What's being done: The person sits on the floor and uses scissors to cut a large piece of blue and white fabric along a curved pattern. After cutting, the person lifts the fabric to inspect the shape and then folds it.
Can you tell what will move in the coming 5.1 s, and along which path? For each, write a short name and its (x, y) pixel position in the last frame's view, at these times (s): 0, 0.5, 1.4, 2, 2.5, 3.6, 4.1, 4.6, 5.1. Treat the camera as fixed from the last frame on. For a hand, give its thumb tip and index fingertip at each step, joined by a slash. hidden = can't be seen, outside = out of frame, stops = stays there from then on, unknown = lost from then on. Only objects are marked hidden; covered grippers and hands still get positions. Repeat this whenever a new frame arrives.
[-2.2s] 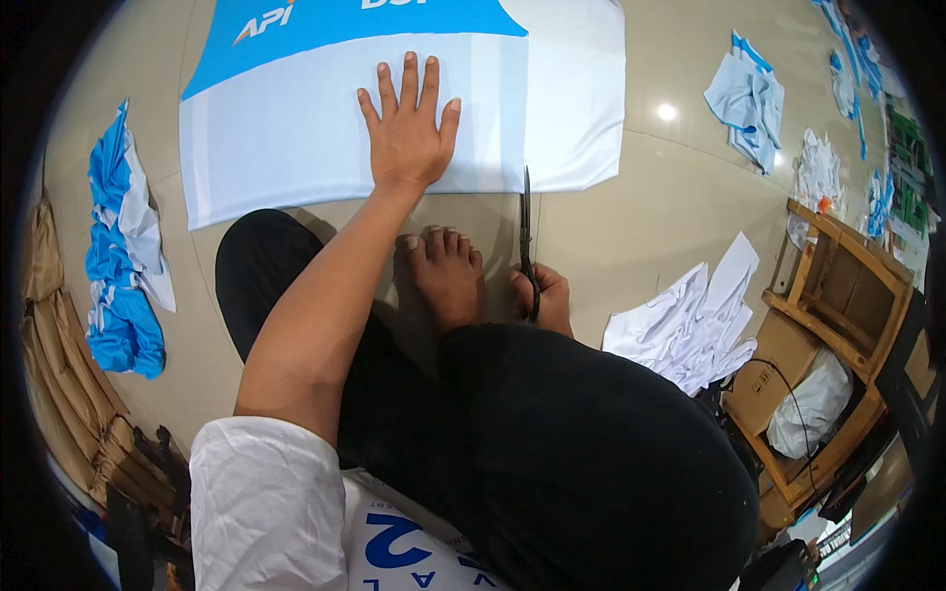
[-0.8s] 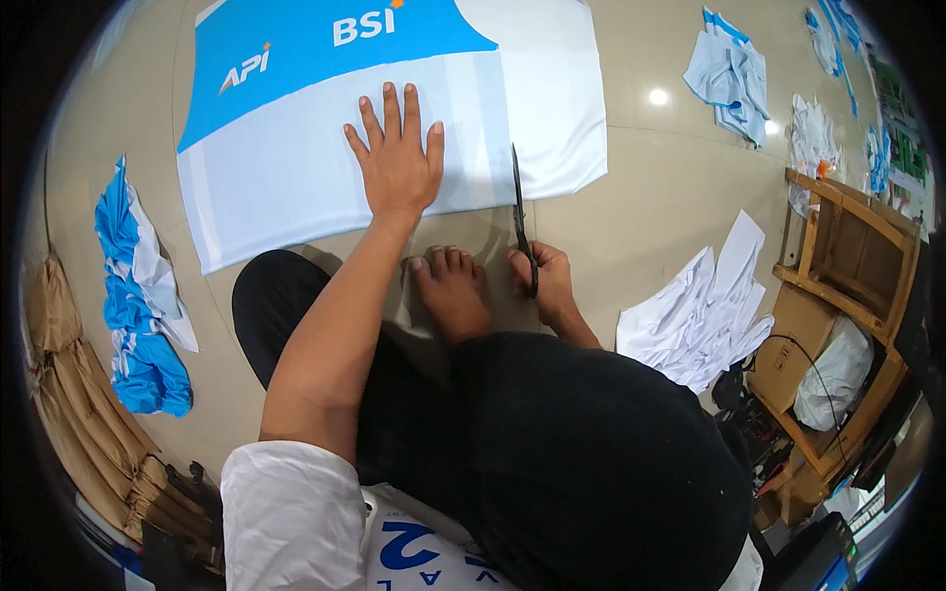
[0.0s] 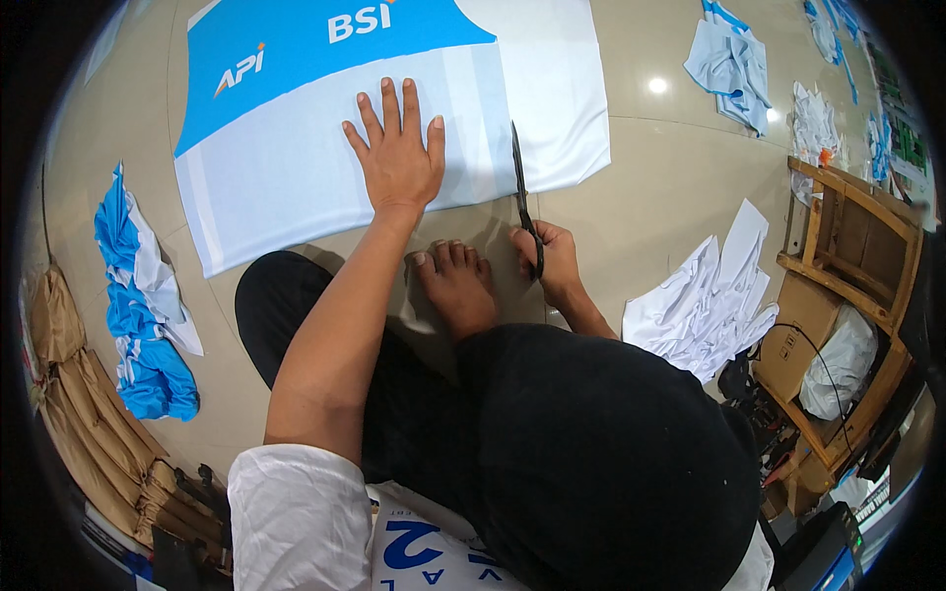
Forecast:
black scissors: (523, 207) (522, 202) (522, 185) (522, 169) (522, 154) (519, 135) (517, 123) (518, 118) (517, 113)
right hand: (511, 230)/(521, 249) (509, 227)/(519, 245) (512, 210)/(520, 227) (509, 192)/(520, 212) (510, 176)/(521, 196) (505, 157)/(517, 173) (504, 145)/(514, 160) (505, 139)/(515, 156) (505, 134)/(514, 148)

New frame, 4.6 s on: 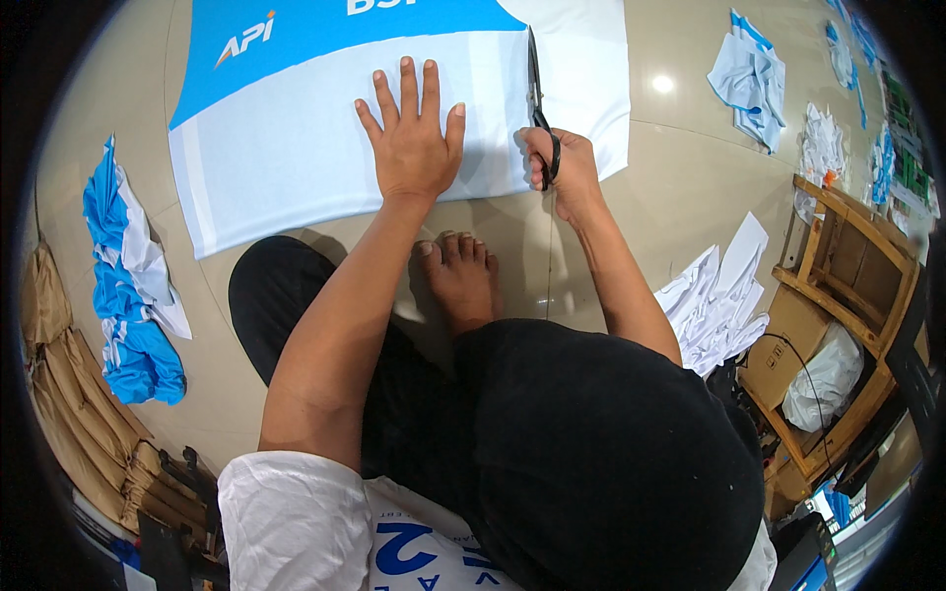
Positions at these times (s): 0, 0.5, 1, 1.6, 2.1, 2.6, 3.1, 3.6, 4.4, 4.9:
black scissors: (538, 112) (538, 106) (537, 106) (572, 99) (602, 78) (602, 68) (597, 65) (597, 68) (593, 73) (589, 73)
blue and white printed jersey fabric: (350, 80) hidden hidden (343, 72) (342, 60) (348, 65) hidden hidden (347, 65) hidden
right hand: (523, 132)/(532, 151) (525, 127)/(532, 143) (525, 130)/(532, 144) (570, 122)/(586, 141) (611, 100)/(628, 111) (619, 91)/(629, 101) (613, 91)/(622, 99) (612, 94)/(617, 102) (602, 97)/(620, 108) (599, 96)/(618, 108)

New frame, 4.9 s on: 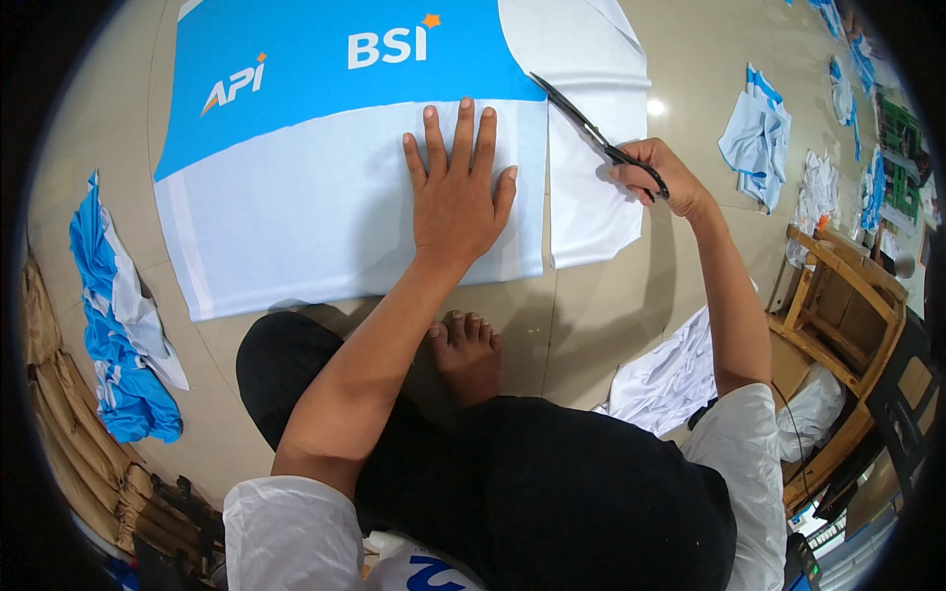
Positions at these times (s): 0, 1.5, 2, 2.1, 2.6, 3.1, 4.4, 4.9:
black scissors: (603, 143) (582, 136) (573, 143) (574, 142) (571, 142) (561, 131) (543, 120) (539, 121)
right hand: (611, 170)/(629, 184) (588, 167)/(604, 182) (575, 175)/(592, 190) (574, 175)/(589, 190) (566, 173)/(585, 190) (558, 162)/(574, 177) (538, 149)/(550, 167) (532, 149)/(545, 167)

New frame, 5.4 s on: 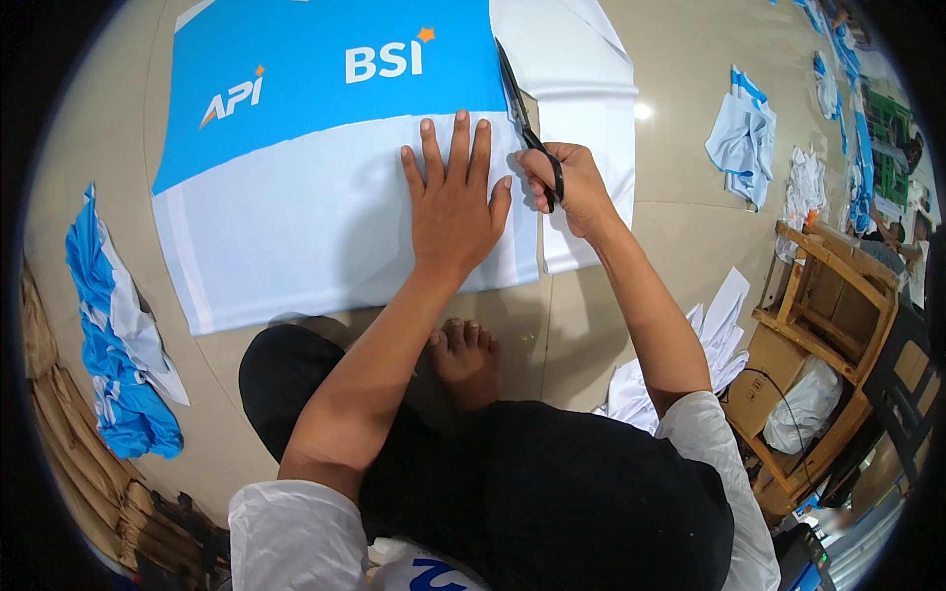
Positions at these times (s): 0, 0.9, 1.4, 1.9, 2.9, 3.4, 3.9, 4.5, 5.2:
black scissors: (526, 130) (517, 120) (513, 109) (509, 105) (499, 93) (499, 84) (498, 79) (496, 75) (492, 65)
right hand: (519, 158)/(531, 174) (507, 150)/(518, 165) (502, 134)/(512, 152) (496, 130)/(507, 148) (486, 119)/(500, 138) (484, 105)/(493, 126) (483, 104)/(494, 120) (481, 97)/(489, 118) (473, 82)/(482, 100)

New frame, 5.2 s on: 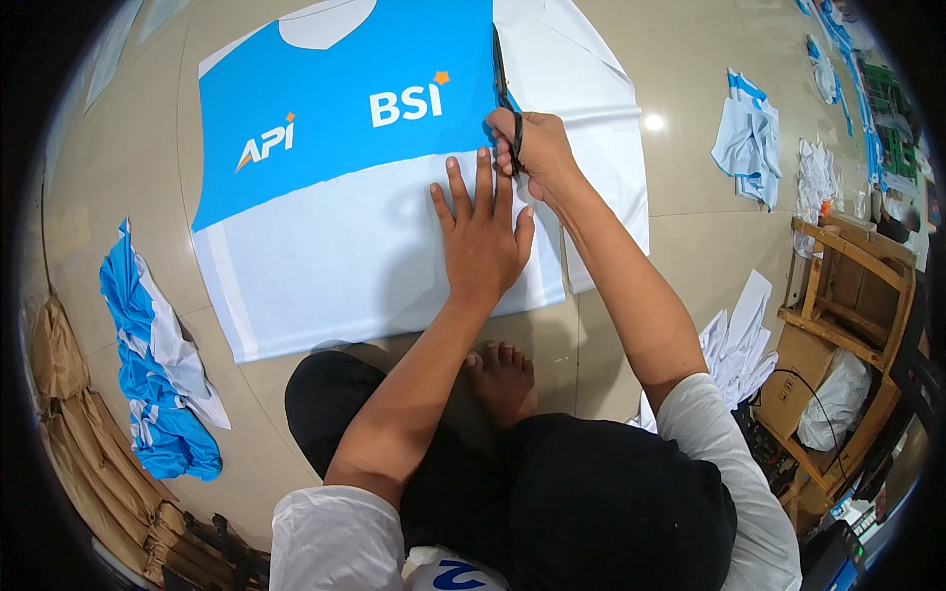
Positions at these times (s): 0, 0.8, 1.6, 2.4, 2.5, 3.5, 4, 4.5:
black scissors: (504, 100) (502, 87) (496, 66) (496, 52) (496, 52) (497, 40) (502, 23) (529, 8)
right hand: (488, 119)/(498, 135) (486, 104)/(495, 120) (476, 78)/(487, 95) (474, 66)/(484, 81) (474, 65)/(484, 80) (473, 51)/(482, 65) (479, 30)/(486, 43) (508, 10)/(519, 25)

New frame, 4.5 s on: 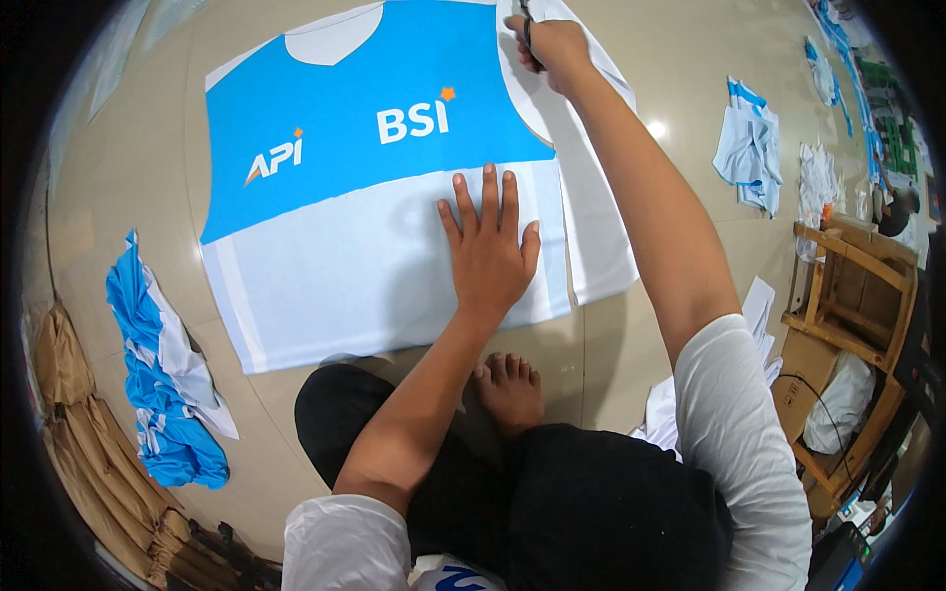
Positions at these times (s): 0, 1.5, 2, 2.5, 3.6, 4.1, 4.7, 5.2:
black scissors: (526, 21) (690, 271) (620, 292) (582, 313) (566, 331) (562, 310) stops
blue and white printed jersey fabric: (380, 182) (349, 163) (290, 196) (342, 200) (346, 240) (353, 244) hidden hidden
left hand: (532, 226)/(508, 176) (321, 248)/(261, 213) (313, 243)/(294, 191) (479, 249)/(476, 193) (515, 259)/(510, 254) (481, 193)/(457, 146) unknown
right hand: (506, 24)/(517, 38) (671, 280)/(686, 283) (602, 312)/(623, 309) (567, 344)/(587, 352) (555, 354)/(572, 369) (553, 334)/(566, 350) stops

